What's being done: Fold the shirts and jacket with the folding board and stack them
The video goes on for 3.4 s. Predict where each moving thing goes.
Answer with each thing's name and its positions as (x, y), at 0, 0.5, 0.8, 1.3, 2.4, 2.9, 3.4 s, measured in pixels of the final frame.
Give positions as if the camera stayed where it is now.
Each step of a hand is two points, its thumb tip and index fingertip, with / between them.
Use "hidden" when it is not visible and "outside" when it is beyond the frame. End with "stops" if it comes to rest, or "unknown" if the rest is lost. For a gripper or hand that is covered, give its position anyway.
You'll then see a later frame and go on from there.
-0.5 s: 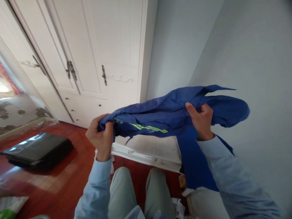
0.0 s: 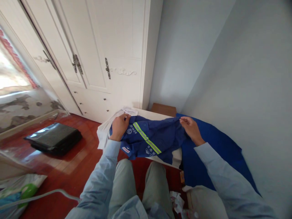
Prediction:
blue work shirt with reflective stripes: (155, 137) (157, 141) (149, 138) (143, 140) (144, 136) (143, 142) (140, 145)
left hand: (130, 116)/(130, 115) (130, 123)/(127, 119) (123, 158)/(122, 157) (132, 156)/(136, 157) (124, 158)/(125, 159) (127, 153)/(125, 156) unknown
right hand: (179, 121)/(178, 119) (149, 140)/(143, 129) (132, 141)/(127, 129) (137, 121)/(139, 125) (129, 141)/(127, 136) (129, 132)/(127, 129) (120, 135)/(116, 134)

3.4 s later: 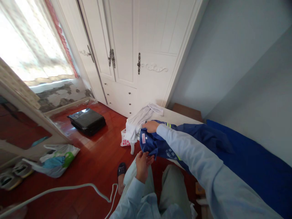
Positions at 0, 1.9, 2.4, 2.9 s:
blue work shirt with reflective stripes: (167, 145) (200, 129) (175, 139) (174, 139)
right hand: (147, 131)/(143, 128) (277, 59)/(268, 63) (203, 124)/(204, 121) (217, 147)/(219, 146)

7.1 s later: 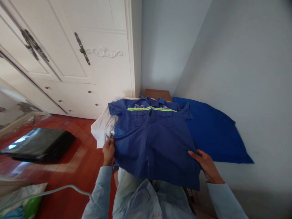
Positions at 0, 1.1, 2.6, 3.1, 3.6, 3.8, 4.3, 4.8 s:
blue work shirt with reflective stripes: (151, 139) (152, 135) (152, 128) (153, 126) (152, 127) stops
left hand: (113, 139)/(115, 141) (114, 139)/(115, 141) (129, 103)/(127, 99) (118, 98)/(117, 101) (120, 100)/(117, 102) (121, 96)/(117, 99) (123, 95)/(120, 96) (143, 101)/(145, 99)
right hand: (188, 152)/(189, 152) (189, 160)/(190, 166) (174, 108)/(174, 105) (188, 105)/(190, 107) (178, 102)/(177, 101) (155, 116)/(153, 110) (156, 120)/(153, 114) (154, 109)/(155, 104)

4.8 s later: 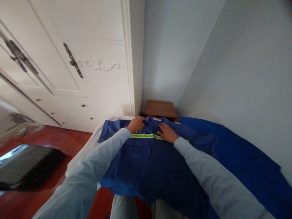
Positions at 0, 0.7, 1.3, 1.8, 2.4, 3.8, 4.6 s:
left hand: (143, 123)/(146, 120) (146, 129)/(145, 124) (146, 121)/(146, 119) (147, 118)/(146, 119) (138, 127)/(139, 124) (135, 128)/(133, 121) (130, 127)/(130, 125)
right hand: (158, 132)/(159, 125) (150, 124)/(150, 121) (146, 116)/(147, 118) (149, 114)/(148, 113) (165, 123)/(165, 120) (157, 134)/(158, 127) (155, 122)/(160, 121)

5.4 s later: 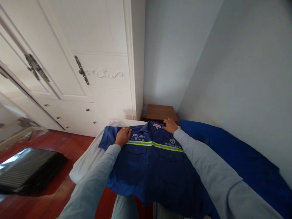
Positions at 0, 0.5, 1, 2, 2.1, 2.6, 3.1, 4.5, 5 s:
left hand: (131, 130)/(132, 131) (152, 124)/(154, 120) (154, 122)/(154, 124) (144, 117)/(145, 119) (143, 120)/(144, 120) (146, 125)/(140, 122) (142, 124)/(141, 128) (142, 131)/(142, 127) (143, 131)/(140, 126)
right hand: (163, 127)/(164, 123) (167, 123)/(164, 123) (169, 125)/(165, 124) (166, 122)/(166, 123) (165, 125)/(165, 124) (164, 127)/(164, 125) (155, 125)/(154, 122) (145, 131)/(148, 122) (150, 126)/(150, 120)

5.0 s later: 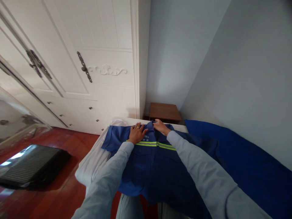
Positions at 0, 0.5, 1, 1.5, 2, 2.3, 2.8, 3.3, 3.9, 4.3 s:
left hand: (147, 130)/(144, 125) (155, 133)/(153, 126) (153, 132)/(154, 127) (152, 141)/(151, 131) (151, 138)/(151, 131) (152, 140)/(150, 130) (152, 140)/(155, 127) (151, 142)/(152, 133) (152, 142)/(149, 131) (152, 142)/(146, 130)
right hand: (154, 126)/(154, 119) (163, 130)/(166, 124) (163, 133)/(161, 126) (157, 135)/(153, 134) (155, 133)/(156, 134) (157, 131)/(156, 130) (154, 134)/(152, 133) (163, 137)/(159, 135) (153, 132)/(154, 131) (155, 136)/(155, 132)

